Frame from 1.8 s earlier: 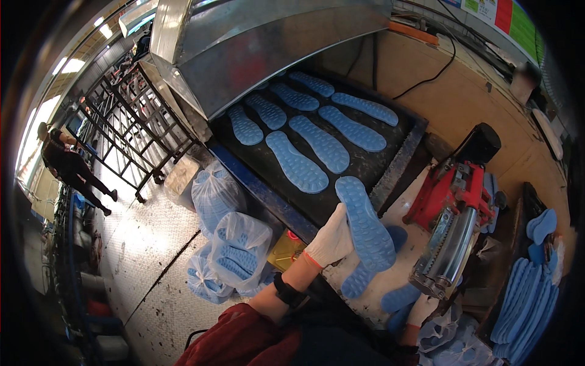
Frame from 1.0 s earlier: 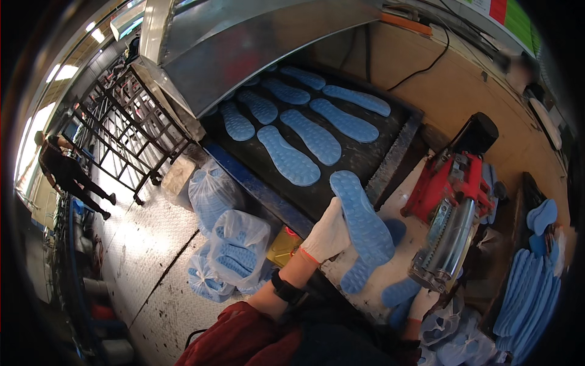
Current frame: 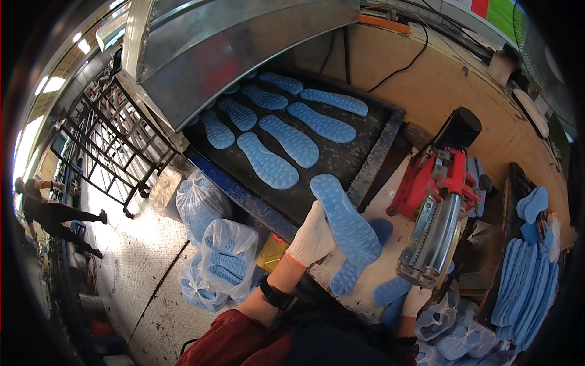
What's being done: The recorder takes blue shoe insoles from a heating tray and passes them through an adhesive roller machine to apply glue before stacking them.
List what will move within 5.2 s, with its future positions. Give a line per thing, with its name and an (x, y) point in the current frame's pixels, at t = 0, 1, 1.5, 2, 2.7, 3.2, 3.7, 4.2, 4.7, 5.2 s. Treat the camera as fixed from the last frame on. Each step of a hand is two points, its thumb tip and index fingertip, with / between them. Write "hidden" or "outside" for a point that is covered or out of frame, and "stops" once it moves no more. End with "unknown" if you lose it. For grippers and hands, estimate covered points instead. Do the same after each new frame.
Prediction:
blue insole: (346, 220) (340, 206) (336, 207) (339, 205) (332, 207) (343, 206) stops
blue insole: (391, 291) (393, 289) (392, 289) (391, 289) (418, 287) (459, 239) (426, 230) (374, 267) (349, 171) (360, 174)
left hand: (319, 202)/(342, 197) (315, 187)/(331, 181) (314, 187)/(327, 183) (317, 186)/(331, 180) (315, 198)/(302, 185) (402, 223)/(407, 181) (408, 225)/(411, 198) (356, 230)/(379, 236) (319, 154)/(332, 154) (365, 240)/(374, 194)
right hand: (419, 276)/(420, 275) (419, 278)/(422, 272) (418, 280)/(422, 272) (418, 279)/(422, 274) (428, 280)/(438, 272) (465, 261)/(466, 239) (450, 273)/(449, 266) (411, 276)/(414, 272) stops

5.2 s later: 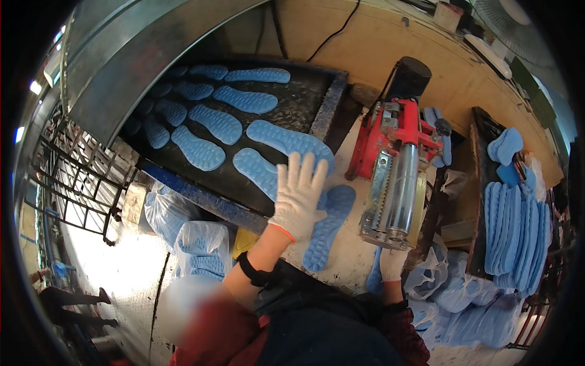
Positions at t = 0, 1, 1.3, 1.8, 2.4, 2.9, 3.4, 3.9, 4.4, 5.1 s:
blue insole: (376, 272) (443, 218) (421, 192) (374, 190) (303, 139) (312, 112) (313, 115) (302, 108) stops
blue insole: (327, 229) (327, 229) (327, 229) (327, 229) (330, 228) (353, 251) (427, 227) (399, 182) (349, 207) (324, 88)
left hand: (325, 211)/(321, 162) (329, 185)/(331, 162) (348, 190)/(353, 134) (346, 177)/(356, 163) (274, 118)/(294, 118) (286, 92)/(301, 97) (294, 84)/(288, 83) (371, 139)/(366, 116) (337, 186)/(351, 179) (298, 72)/(314, 76)
right hand: (385, 239)/(390, 235) (439, 227)/(446, 216) (425, 214)/(429, 197) (402, 235)/(399, 231) (330, 227)/(338, 215) (365, 242)/(379, 232) (429, 231)/(439, 214) (439, 218)/(445, 206) (390, 229)/(383, 225) (383, 268)/(376, 263)

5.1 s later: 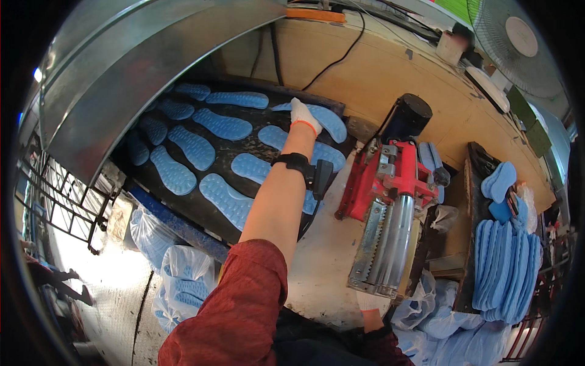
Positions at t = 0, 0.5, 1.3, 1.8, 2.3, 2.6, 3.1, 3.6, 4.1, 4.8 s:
blue insole: (317, 117) (304, 119) (303, 119) (303, 119) hidden hidden hidden hidden hidden hidden
open clear plastic bag of insoles: hidden hidden hidden (402, 361) (402, 361) (390, 354) (390, 355) (394, 355) (393, 354) (408, 356)
left hand: (291, 99)/(307, 103) (337, 173)/(345, 138) (313, 211)/(327, 175) (350, 162)/(342, 147) (307, 227)/(300, 198) (349, 309)/(344, 292) (352, 300)/(354, 281) (341, 296)/(344, 278) (338, 295)/(339, 278) (361, 315)/(366, 298)
right hand: (368, 302)/(362, 297) (351, 297)/(344, 291) (328, 274)/(322, 267) (347, 253)/(346, 247) (421, 325)/(414, 326) outside (371, 354)/(388, 355) outside/(390, 363) (378, 360)/(386, 356) outside

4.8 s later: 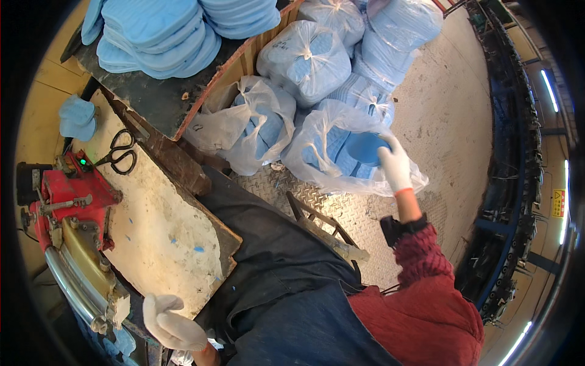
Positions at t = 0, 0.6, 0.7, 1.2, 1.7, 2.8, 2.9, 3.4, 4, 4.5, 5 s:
stack of blue insoles: (367, 148) (162, 319) (151, 307) (166, 230) (262, 257) (168, 277) (165, 275) (163, 276) (163, 274) (163, 275) (158, 288)
left hand: (158, 315)/(147, 292) (196, 257)/(160, 222) (181, 251)/(150, 221) (200, 245)/(165, 221) (233, 252)/(194, 235) (153, 283)/(148, 262) (148, 284)/(146, 269) (145, 286)/(150, 271) (147, 286)/(150, 271) (145, 287)/(150, 272) (141, 294)/(146, 276)
right hand: (379, 151)/(378, 138) (340, 169)/(332, 163) (355, 166)/(354, 164) (339, 168)/(346, 163) (350, 242)/(315, 217) (364, 147)/(370, 145) (351, 162)/(367, 155) (365, 172)/(376, 155) (350, 179)/(373, 156) (358, 180)/(371, 156) (388, 170)/(384, 152)

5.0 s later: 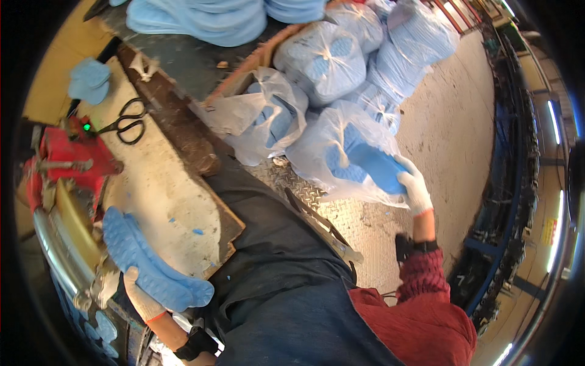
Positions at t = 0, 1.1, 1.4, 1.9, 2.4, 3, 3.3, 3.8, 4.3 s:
stack of blue insoles: (151, 264) (124, 310) (123, 310) (105, 322) (96, 357) stops
stack of blue insoles: (379, 168) (168, 241) (196, 231) (185, 245) (205, 229) (196, 245) (201, 238) (197, 241) (197, 242)
blue insole: hidden hidden hidden hidden (76, 231) (91, 253) (84, 252) (82, 258) (74, 245)
left hand: (131, 268)/(138, 251) (147, 238)/(112, 232) (147, 223)/(114, 224) (141, 249)/(118, 246) (85, 245)/(66, 225) (104, 273)/(81, 244) (86, 259)/(75, 239) (87, 270)/(80, 251) (80, 257)/(79, 246)
right hand: (397, 176)/(395, 159) (201, 260)/(179, 232) (183, 212)/(165, 179) (165, 213)/(156, 202) (174, 209)/(176, 201) (166, 216)/(161, 207) (171, 212)/(167, 203) stops

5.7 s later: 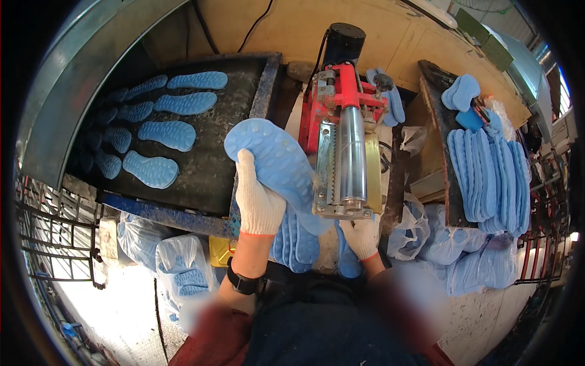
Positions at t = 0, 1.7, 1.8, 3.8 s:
stack of blue insoles: (347, 254) (360, 240) stops
blue insole: (277, 169) (304, 255) (305, 257) (221, 176)
left hand: (243, 151)/(263, 137) (308, 256)/(308, 229) (308, 259)/(309, 230) (191, 172)/(198, 165)
right hand: (341, 218)/(341, 210) (294, 278)/(274, 231) (290, 279)/(273, 230) (312, 220)/(326, 202)

